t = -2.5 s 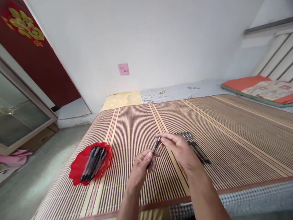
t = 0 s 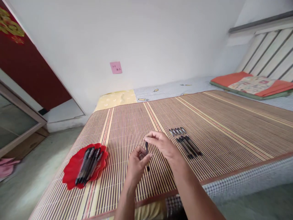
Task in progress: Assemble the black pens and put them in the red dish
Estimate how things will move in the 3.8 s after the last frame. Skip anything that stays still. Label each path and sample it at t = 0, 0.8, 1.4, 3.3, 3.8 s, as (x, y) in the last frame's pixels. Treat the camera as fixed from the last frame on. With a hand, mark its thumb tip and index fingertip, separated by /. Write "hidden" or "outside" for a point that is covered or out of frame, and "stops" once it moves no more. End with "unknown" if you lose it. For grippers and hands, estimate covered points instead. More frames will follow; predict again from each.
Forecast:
black pen barrel: (147, 156) (140, 150) (140, 151) hidden (86, 162)
clear and black pen cap: (171, 131) (171, 131) (160, 139) hidden (86, 156)
left hand: (153, 153)/(144, 157) (143, 146)/(139, 151) (143, 146)/(144, 150) unknown
right hand: (144, 139)/(145, 140) (163, 139)/(166, 138) (163, 139)/(160, 138) (152, 135)/(152, 134) (151, 137)/(151, 137)

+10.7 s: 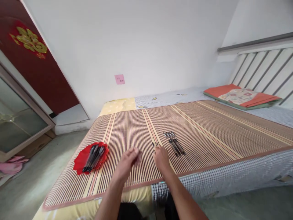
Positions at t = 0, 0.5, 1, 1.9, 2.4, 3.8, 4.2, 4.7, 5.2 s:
black pen barrel: (154, 148) (146, 147) (135, 143) (129, 142) (134, 141) (141, 143) stops
thin black pen refill: hidden (158, 146) (160, 147) (141, 139) (144, 142) (155, 133) (155, 134) (154, 134) (147, 138)
left hand: (140, 150)/(141, 154) (143, 145)/(142, 148) (139, 143)/(143, 147) (141, 145)/(140, 148) (144, 148)/(143, 151) (143, 144)/(143, 156) (144, 145)/(145, 155) (144, 146)/(146, 155) (144, 144)/(151, 150)
right hand: (157, 152)/(154, 151) (149, 152)/(147, 151) (163, 150)/(163, 152) (145, 134)/(145, 137) (145, 133)/(144, 135) (162, 126)/(160, 125) (163, 125)/(160, 125) (162, 126)/(159, 125) (149, 135)/(145, 133)

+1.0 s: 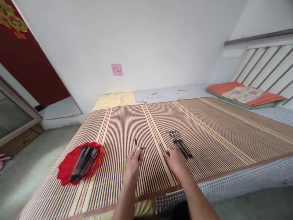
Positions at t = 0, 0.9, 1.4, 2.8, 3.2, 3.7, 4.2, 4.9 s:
black pen barrel: (136, 148) (130, 146) (136, 146) (146, 150) (147, 151) stops
thin black pen refill: (163, 149) (143, 141) (147, 145) (162, 135) (162, 136) (162, 137) (153, 142) hidden
left hand: (141, 146)/(144, 149) (143, 149)/(141, 151) (147, 152)/(145, 155) (146, 148)/(146, 162) (147, 150)/(148, 161) (148, 150)/(149, 162) (148, 149)/(155, 156) (149, 148)/(156, 156)
right hand: (166, 152)/(166, 155) (148, 135)/(147, 139) (149, 134)/(147, 136) (172, 127)/(169, 125) (174, 126)/(169, 125) (173, 128)/(168, 126) (155, 139)/(150, 135) (152, 139)/(149, 140)

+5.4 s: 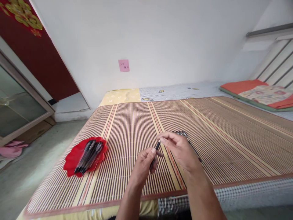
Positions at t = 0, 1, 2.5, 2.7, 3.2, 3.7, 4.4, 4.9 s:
black pen barrel: (155, 152) (155, 152) (145, 145) (145, 145) (143, 144) (144, 146) (151, 148) (152, 149)
clear and black pen cap: hidden hidden (175, 133) (175, 133) (166, 135) (159, 145) (163, 133) (157, 138)
left hand: (156, 148)/(162, 157) (156, 148)/(161, 157) (147, 144)/(149, 149) (147, 144)/(149, 149) (145, 143)/(148, 149) (145, 144)/(149, 149) (153, 146)/(155, 153) (154, 148)/(155, 154)
right hand: (160, 137)/(157, 140) (159, 136)/(158, 140) (170, 140)/(170, 139) (171, 140)/(171, 138) (166, 141)/(166, 141) (161, 145)/(160, 142) (159, 135)/(161, 134) (153, 143)/(156, 142)

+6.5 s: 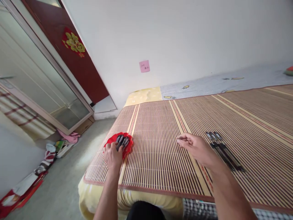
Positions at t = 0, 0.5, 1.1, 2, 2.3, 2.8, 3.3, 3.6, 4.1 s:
black pen barrel: hidden (222, 155) (219, 154) (195, 151) (195, 151) (195, 151) (195, 151) (195, 151) (188, 148)
thin black pen refill: hidden hidden hidden hidden hidden hidden (199, 146) (192, 140) (189, 143)
left hand: (122, 146)/(120, 145) (122, 130)/(122, 133) (143, 136)/(141, 139) (141, 137)/(140, 139) (142, 137)/(140, 139) (142, 137)/(141, 139) (144, 138)/(143, 140) (145, 138)/(144, 140) (164, 139)/(165, 142)
right hand: (177, 140)/(176, 141) (262, 124)/(257, 128) (223, 149)/(217, 151) (205, 149)/(201, 153) (227, 152)/(220, 155) (213, 152)/(213, 154) (202, 150)/(201, 152) (194, 144)/(192, 143) (186, 147)/(188, 150)

